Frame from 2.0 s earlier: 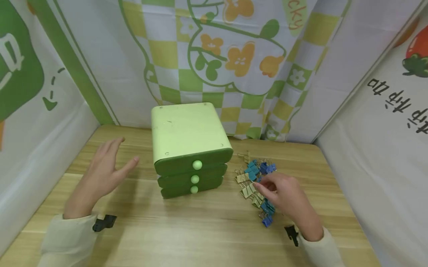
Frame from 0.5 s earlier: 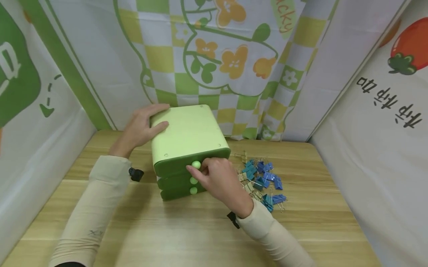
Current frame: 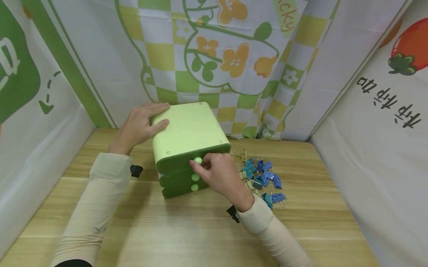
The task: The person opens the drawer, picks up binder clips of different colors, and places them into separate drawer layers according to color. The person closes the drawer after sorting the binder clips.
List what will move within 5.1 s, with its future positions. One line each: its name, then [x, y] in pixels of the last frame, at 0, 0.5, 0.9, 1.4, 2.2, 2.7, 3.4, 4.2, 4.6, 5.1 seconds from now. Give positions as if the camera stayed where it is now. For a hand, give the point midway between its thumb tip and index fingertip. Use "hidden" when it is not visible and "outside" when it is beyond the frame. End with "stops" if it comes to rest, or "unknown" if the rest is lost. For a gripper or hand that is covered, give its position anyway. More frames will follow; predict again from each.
dark green drawer with round knob: [195, 158] [198, 154] [197, 155] [198, 153] [202, 163] [203, 168] stops
left hand: [165, 114] [155, 112] [150, 108] stops
right hand: [191, 168] [194, 163] [194, 163] [195, 162] [206, 178] [209, 185] [211, 188] [241, 176] [243, 178] [239, 181]

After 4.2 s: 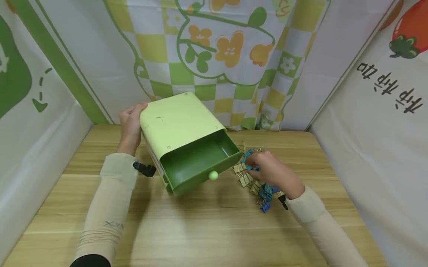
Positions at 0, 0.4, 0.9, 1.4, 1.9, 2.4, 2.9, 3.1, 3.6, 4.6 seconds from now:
large teal binder clip: hidden hidden hidden [258, 176] [258, 174] [254, 167] [254, 153] [252, 142] [239, 134] [193, 161]
right hand: [239, 169] [241, 170] [238, 174] [243, 165] [245, 164] [253, 159] [256, 141] [256, 132] [244, 122] [197, 147]

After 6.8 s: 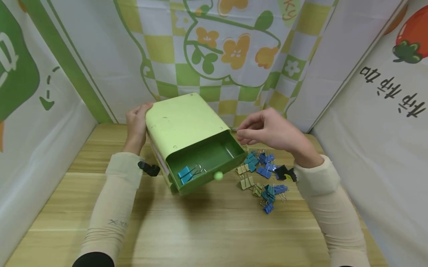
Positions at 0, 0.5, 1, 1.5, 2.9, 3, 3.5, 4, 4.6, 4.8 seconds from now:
large teal binder clip: [251, 159] [251, 159] [251, 159] [252, 158] [255, 150] [257, 148] [259, 135] [248, 139] [222, 148] [215, 152]
right hand: [232, 135] [249, 138] [253, 153] [250, 159] [256, 145] [257, 143] [260, 129] [249, 129] [223, 137] [214, 141]

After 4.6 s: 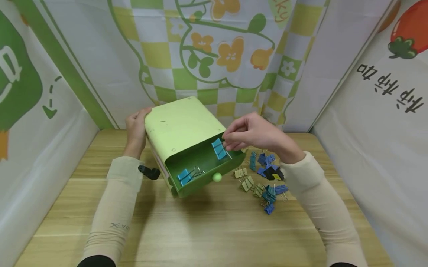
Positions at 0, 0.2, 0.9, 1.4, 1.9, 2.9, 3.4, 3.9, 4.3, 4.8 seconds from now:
large teal binder clip: [219, 149] [212, 153] [196, 169] stops
right hand: [219, 138] [210, 143] [195, 160] [196, 162] [214, 140] [246, 135] [243, 149] [244, 159] [243, 158] [242, 156]

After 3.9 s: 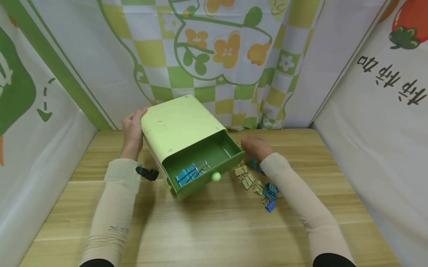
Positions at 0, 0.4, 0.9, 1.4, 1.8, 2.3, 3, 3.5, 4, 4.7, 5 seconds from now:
large teal binder clip: [253, 163] [254, 165] [250, 161] [249, 150] [247, 142] [246, 131] [226, 146] [213, 155] [201, 159] [202, 166] [202, 166]
right hand: [243, 157] [242, 156] [242, 154] [236, 143] [240, 133] [240, 120] [218, 134] [204, 143] [198, 148] [202, 154] [205, 149]

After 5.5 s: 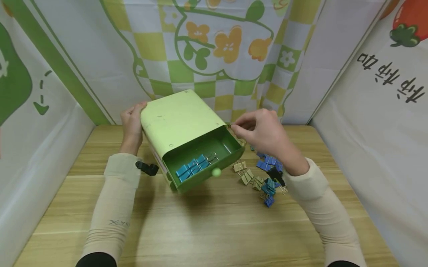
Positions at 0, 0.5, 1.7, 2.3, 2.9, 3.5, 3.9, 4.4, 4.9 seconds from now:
small teal binder clip: [253, 148] [253, 148] [253, 148] [254, 148] [255, 142] [255, 134] [252, 128] [244, 127] [227, 135]
right hand: [226, 128] [243, 128] [254, 141] [253, 142] [251, 137] [250, 129] [248, 124] [240, 122] [222, 130]

